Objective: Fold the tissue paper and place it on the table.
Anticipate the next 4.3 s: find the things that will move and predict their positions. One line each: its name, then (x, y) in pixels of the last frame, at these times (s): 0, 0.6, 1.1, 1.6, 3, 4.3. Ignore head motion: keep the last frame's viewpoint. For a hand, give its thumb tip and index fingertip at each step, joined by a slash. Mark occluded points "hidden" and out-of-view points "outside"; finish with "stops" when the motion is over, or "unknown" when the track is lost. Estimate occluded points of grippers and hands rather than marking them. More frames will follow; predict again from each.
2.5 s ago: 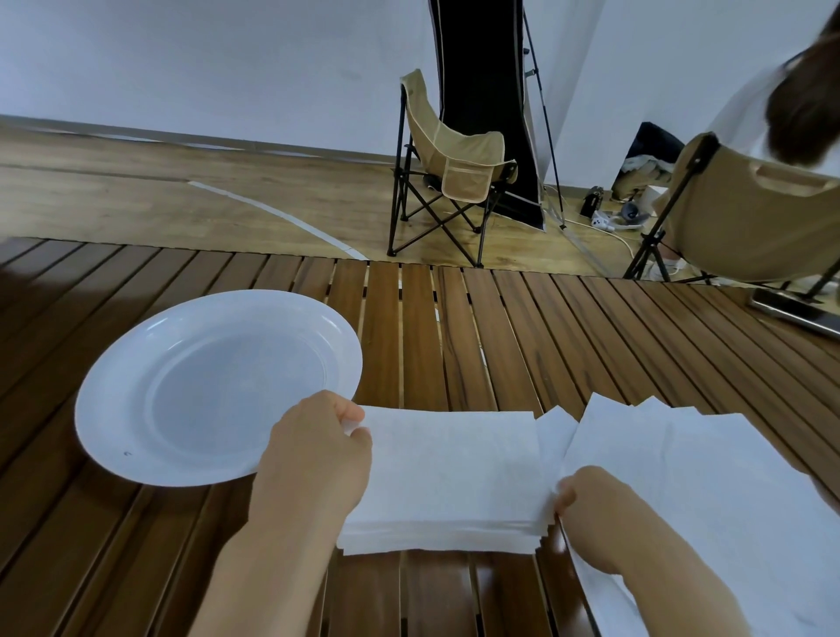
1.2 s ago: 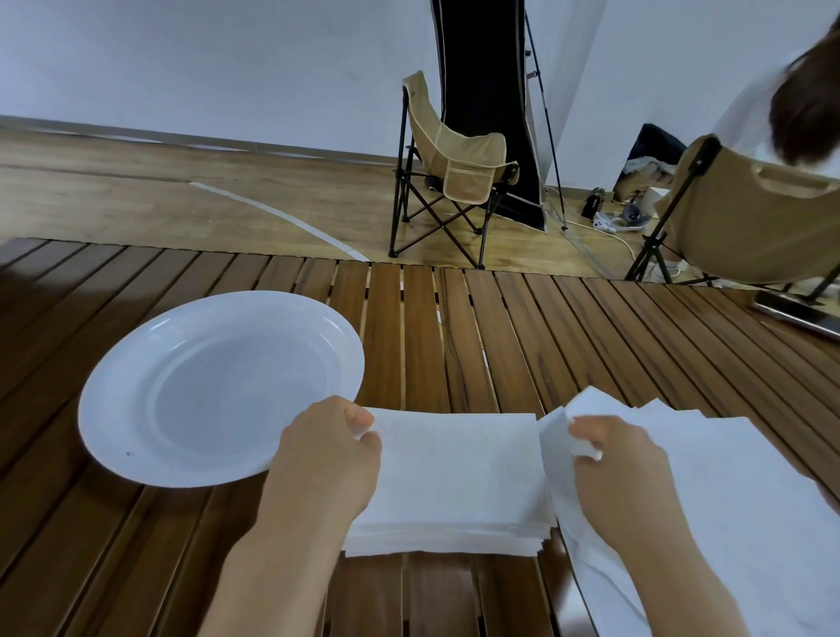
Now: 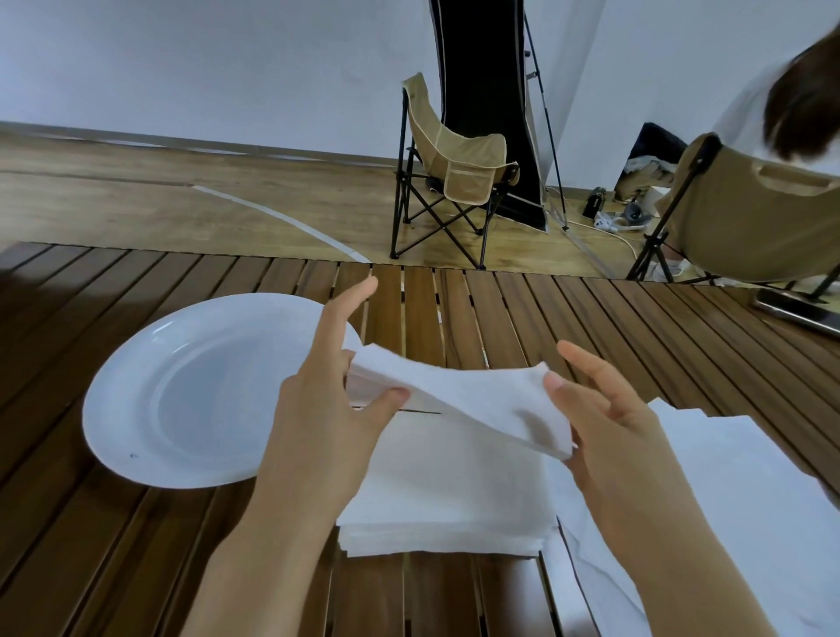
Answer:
white tissue paper: (462, 401) (459, 388) (447, 433) (446, 464) stops
white tissue paper: hidden hidden hidden (643, 498) (626, 485) (627, 483)
left hand: (414, 390)/(381, 286) (403, 356)/(405, 355) (374, 384)/(352, 358) (366, 428)/(379, 413) (368, 407)/(378, 396) (372, 407)/(378, 394)
right hand: (544, 381)/(550, 346) (541, 399)/(538, 387) (525, 414)/(527, 422) (539, 451)/(550, 433) (564, 477)/(549, 459) (573, 473)/(566, 458)

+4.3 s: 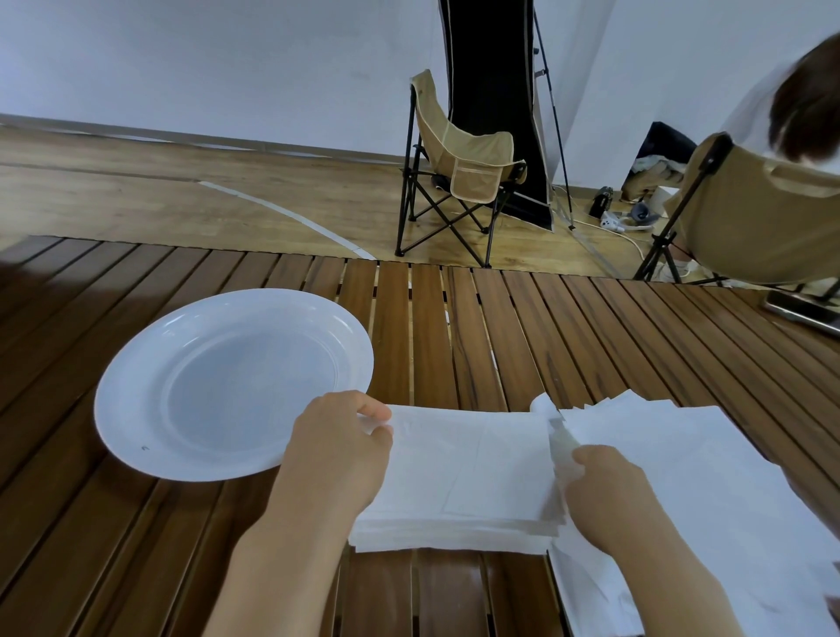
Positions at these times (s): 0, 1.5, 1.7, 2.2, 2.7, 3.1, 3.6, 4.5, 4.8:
white tissue paper: (637, 483) (583, 473) (566, 395) (483, 364) (459, 420) (464, 409) (466, 396) (457, 435) (457, 459)
left hand: (381, 404)/(388, 391) (384, 406)/(392, 390) (403, 419)/(392, 380) (440, 390)/(392, 323) (396, 341)/(355, 283) (421, 391)/(412, 357) (404, 364)/(396, 342) (372, 347)/(363, 358) (376, 396)/(359, 372)
right hand: (581, 473)/(574, 457) (589, 394)/(576, 391) (584, 361)/(573, 366) (600, 356)/(581, 345) (519, 395)/(554, 343) (538, 394)/(548, 358) (555, 392)/(567, 364) (517, 404)/(533, 384) (521, 433)/(550, 402)

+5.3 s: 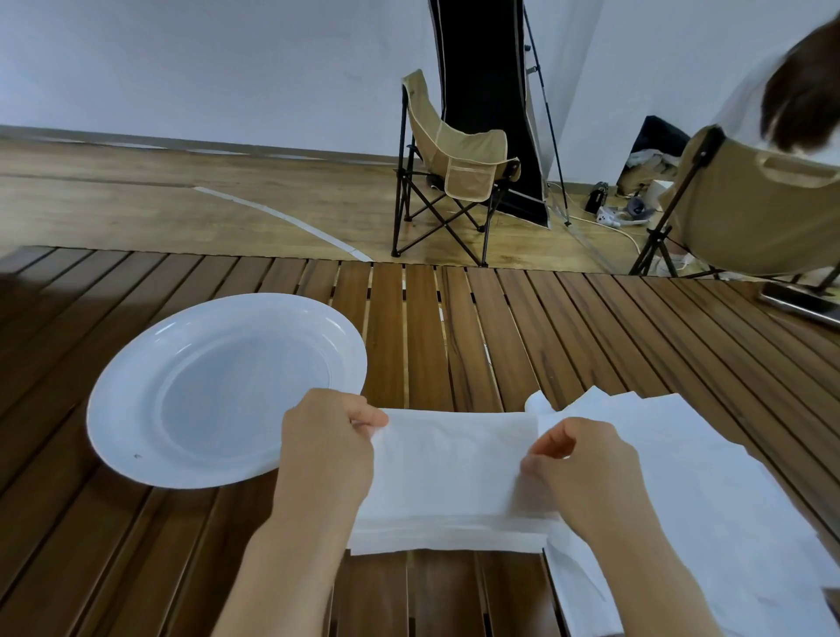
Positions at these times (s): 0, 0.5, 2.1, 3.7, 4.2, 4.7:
white tissue paper: (451, 464) (455, 477) (451, 495) stops
white tissue paper: hidden (644, 496) (577, 454) (540, 389) (502, 410) (467, 430)
left hand: (365, 408)/(380, 399) (393, 460)/(390, 414) (381, 410)/(392, 395) (395, 354)/(433, 383) unknown
right hand: (534, 454)/(532, 457) (543, 479)/(543, 456) (608, 453)/(577, 398) unknown

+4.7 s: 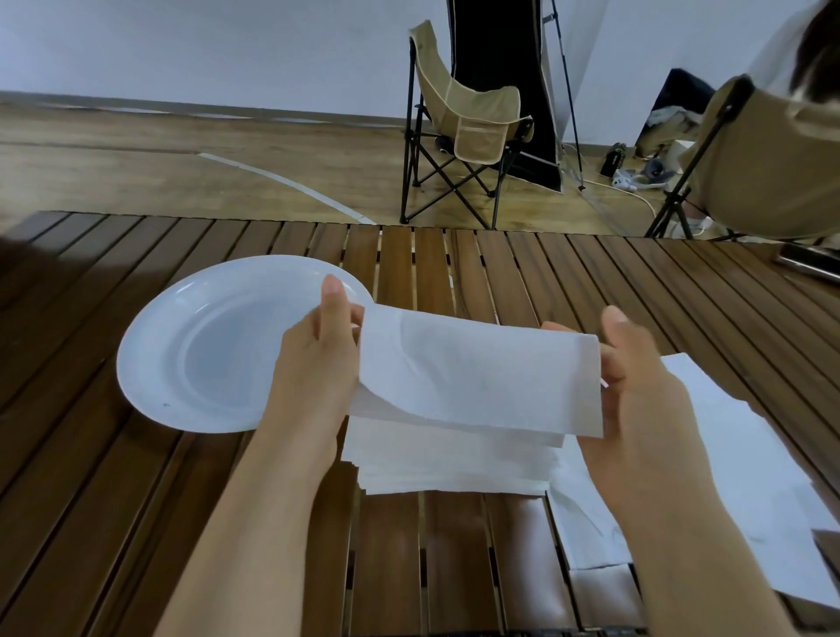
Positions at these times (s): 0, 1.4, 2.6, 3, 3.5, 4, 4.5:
white tissue paper: (475, 374) (453, 410) (445, 415) stops
white tissue paper: hidden hidden (570, 421) (559, 428) (561, 379) (533, 319) (503, 294)
left hand: (342, 274)/(380, 317) (371, 368)/(354, 357) (341, 366)/(325, 341) (348, 357)/(348, 339) (380, 376)/(370, 338) (465, 371)/(379, 254) (426, 305)/(410, 272)
right hand: (583, 326)/(540, 347) (543, 390)/(547, 367) (557, 455)/(540, 441) (579, 419)/(562, 387) (591, 348)/(560, 329) (616, 333)/(634, 319) (588, 336)/(607, 254)

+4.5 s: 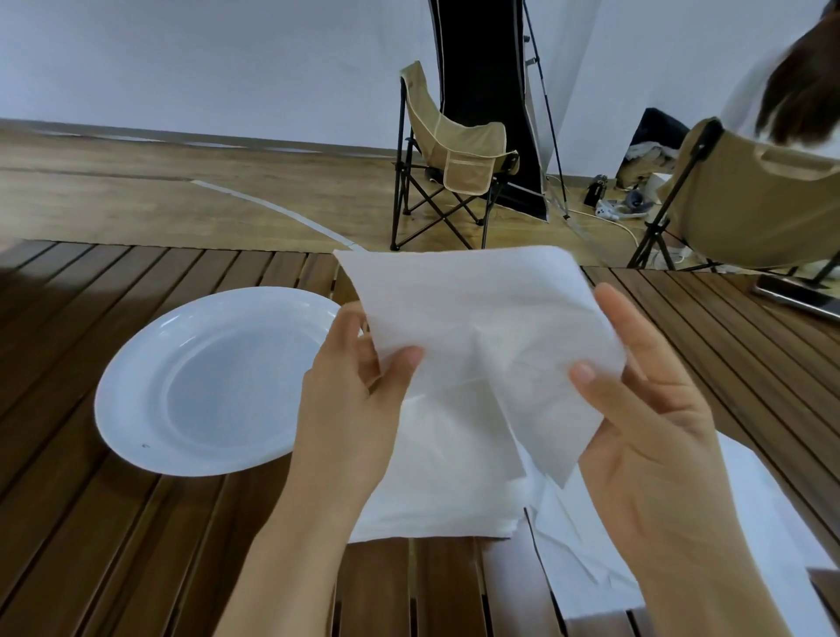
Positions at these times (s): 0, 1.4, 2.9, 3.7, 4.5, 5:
white tissue paper: (492, 335) (456, 366) (408, 456) (420, 455) (430, 461) (430, 461)
white tissue paper: hidden hidden (608, 458) (608, 458) (601, 457) (542, 386)
left hand: (415, 344)/(400, 312) (417, 323)/(386, 280) (304, 422)/(297, 397) (324, 411)/(312, 401) (347, 428)/(324, 404) (352, 422)/(322, 395)
right hand: (577, 380)/(593, 299) (523, 386)/(533, 355) (491, 425)/(496, 438) (521, 432)/(505, 425) (558, 474)/(547, 440) (580, 382)/(553, 363)

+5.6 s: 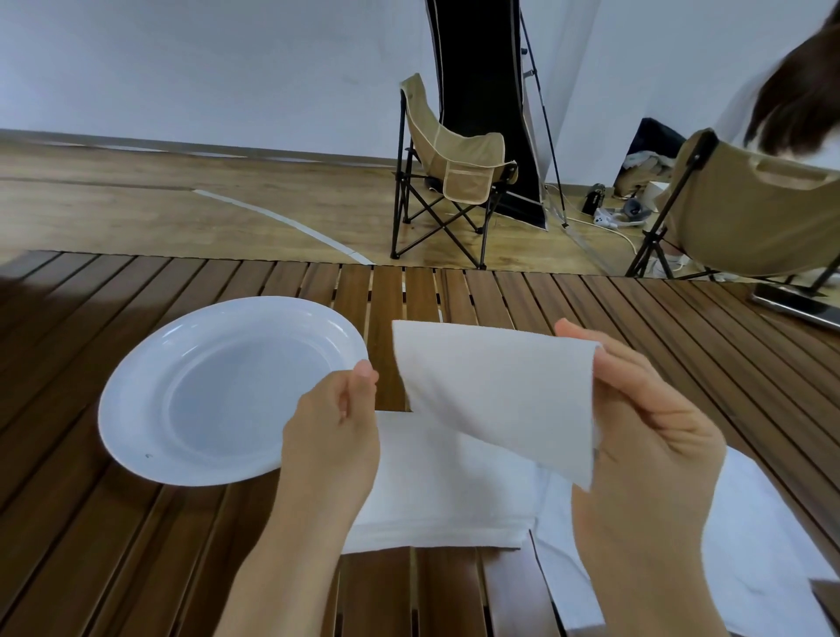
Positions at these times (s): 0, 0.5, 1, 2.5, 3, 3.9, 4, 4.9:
white tissue paper: (501, 394) (456, 404) (434, 461) (450, 472) stops
white tissue paper: hidden hidden hidden (554, 448) (555, 442) (484, 378) (480, 380) (445, 420)
left hand: (357, 357)/(379, 370) (350, 334)/(356, 354) (353, 412)/(342, 381) (365, 414)/(364, 394) (365, 414)/(364, 396) (422, 404)/(374, 334) (438, 400)/(393, 322) (429, 392)/(423, 355)
right hand: (576, 381)/(568, 362) (568, 367)/(524, 368) (508, 446)/(522, 404) (569, 501)/(529, 455) (560, 489)/(521, 455) (530, 399)/(520, 355) (523, 399)/(513, 363) (497, 408)/(502, 380)

